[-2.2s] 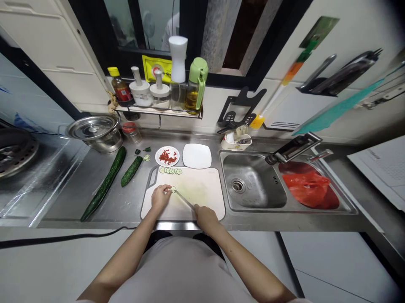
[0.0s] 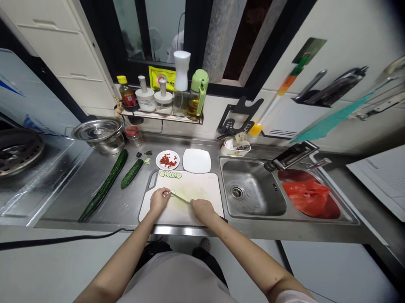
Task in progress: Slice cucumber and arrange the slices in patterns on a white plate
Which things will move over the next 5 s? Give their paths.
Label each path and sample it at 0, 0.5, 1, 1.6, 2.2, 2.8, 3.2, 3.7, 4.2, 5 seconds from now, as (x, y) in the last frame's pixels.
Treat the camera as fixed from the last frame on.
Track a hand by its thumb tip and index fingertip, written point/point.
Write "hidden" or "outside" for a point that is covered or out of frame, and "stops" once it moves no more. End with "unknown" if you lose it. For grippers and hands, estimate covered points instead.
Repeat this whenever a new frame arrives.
kitchen knife: (184, 200) (191, 199) (199, 195) (198, 195) (198, 196) (199, 196) (199, 196) (190, 204) (187, 205) (184, 204)
cucumber slice: (172, 193) (172, 192) (167, 186) (163, 179) hidden hidden (162, 179) stops
cucumber slice: hidden hidden hidden hidden (179, 175) (179, 176) (175, 191) stops
left hand: (169, 194)/(170, 192) (171, 194)/(170, 189) (166, 185)/(165, 185) (160, 179)/(160, 179) (176, 175)/(175, 173) (177, 177)/(177, 176) (172, 189)/(173, 189) (171, 191)/(172, 189) stops
right hand: (198, 205)/(194, 206) (201, 206)/(202, 208) (207, 204)/(207, 206) (206, 205)/(206, 207) (206, 204)/(206, 206) (207, 205)/(206, 206) (206, 204)/(206, 205) (198, 214)/(198, 216) (196, 215)/(195, 216) (194, 215)/(192, 214)

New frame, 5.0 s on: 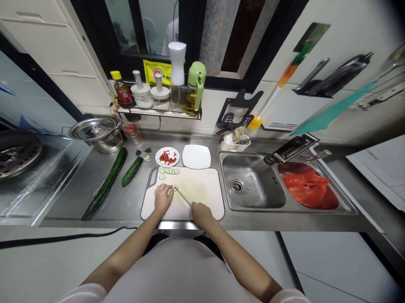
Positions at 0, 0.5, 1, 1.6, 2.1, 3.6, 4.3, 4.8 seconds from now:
kitchen knife: (185, 199) (184, 198) (185, 195) (185, 192) (195, 194) (202, 190) stops
cucumber slice: (175, 188) (175, 188) (176, 188) (175, 187) (175, 187) (163, 177) hidden hidden
left hand: (172, 189)/(173, 187) (171, 189)/(173, 187) (171, 189)/(172, 187) (171, 189)/(172, 187) (171, 188)/(172, 186) (160, 178)/(161, 177) (177, 172)/(176, 168) (177, 172)/(176, 169)
right hand: (196, 210)/(193, 209) (195, 209)/(192, 207) (197, 203)/(194, 203) (199, 195)/(196, 196) (202, 202)/(203, 201) (208, 201)/(206, 199) stops

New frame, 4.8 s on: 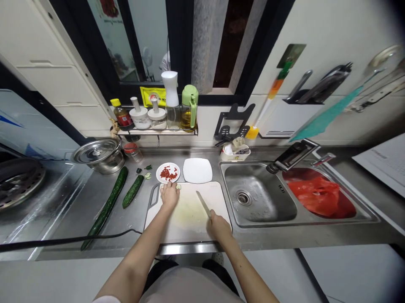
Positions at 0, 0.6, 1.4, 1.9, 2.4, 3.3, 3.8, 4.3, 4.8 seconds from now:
kitchen knife: (204, 205) (205, 205) (205, 206) (205, 207) (196, 216) (190, 219) (189, 217) stops
cucumber slice: (178, 186) (178, 187) (178, 205) stops
left hand: (178, 188)/(177, 185) (177, 189)/(177, 187) (177, 204)/(179, 201) (173, 201)/(175, 200) (172, 205)/(175, 204) stops
right hand: (214, 220)/(210, 215) (213, 219)/(210, 216) (213, 220)/(211, 217) (213, 220)/(210, 216) (207, 227)/(205, 226) (204, 234)/(199, 231) (203, 231)/(198, 227) stops

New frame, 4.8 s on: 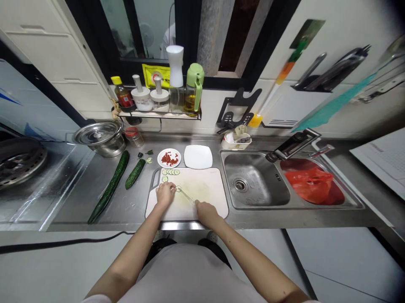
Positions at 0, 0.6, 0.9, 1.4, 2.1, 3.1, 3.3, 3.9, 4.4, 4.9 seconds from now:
kitchen knife: (189, 198) (189, 194) (190, 193) (205, 189) (205, 187) stops
cucumber slice: (178, 189) (179, 189) (179, 188) (179, 188) (174, 187) (165, 180) hidden hidden hidden hidden
left hand: (175, 188)/(175, 188) (175, 188)/(176, 188) (175, 188)/(176, 188) (177, 188)/(178, 187) (171, 187)/(171, 187) (163, 180)/(162, 177) (169, 176)/(169, 174) (177, 172)/(177, 169) (177, 172)/(178, 171) (179, 177)/(178, 176)
right hand: (202, 210)/(197, 207) (203, 204)/(198, 202) (205, 199)/(200, 199) (212, 199)/(211, 199) (213, 198)/(210, 197) stops

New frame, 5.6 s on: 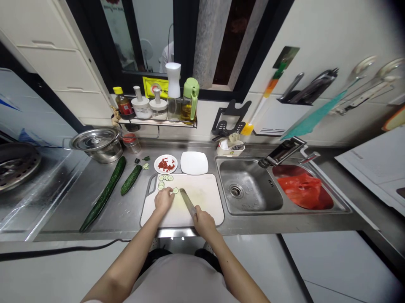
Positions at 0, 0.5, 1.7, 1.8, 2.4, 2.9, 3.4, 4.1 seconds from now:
right hand: (198, 215)/(195, 213) (196, 216)/(193, 213) (193, 219)/(189, 214) (193, 219)/(189, 213) (191, 216)/(187, 211) (190, 216)/(187, 210) (193, 211)/(189, 207) (203, 212)/(201, 210)

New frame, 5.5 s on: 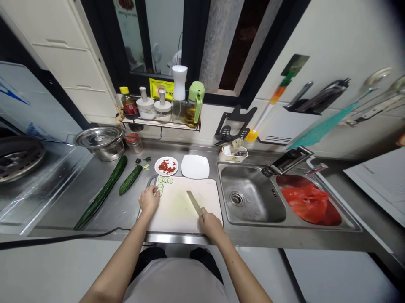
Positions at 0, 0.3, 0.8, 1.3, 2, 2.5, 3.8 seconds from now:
kitchen knife: (196, 205) (195, 203) (196, 204) (195, 204) (186, 211) (185, 211) (182, 207)
cucumber slice: (170, 180) (170, 180) (170, 180) (174, 195) stops
left hand: (158, 191)/(157, 189) (168, 183)/(168, 178) (169, 181)/(170, 179) (172, 195)/(173, 193) (171, 199)/(172, 194) stops
right hand: (204, 217)/(202, 214) (204, 218)/(201, 214) (204, 218)/(201, 214) (203, 217)/(201, 213) (196, 223)/(193, 222) (196, 224)/(193, 221) (193, 219)/(189, 215)

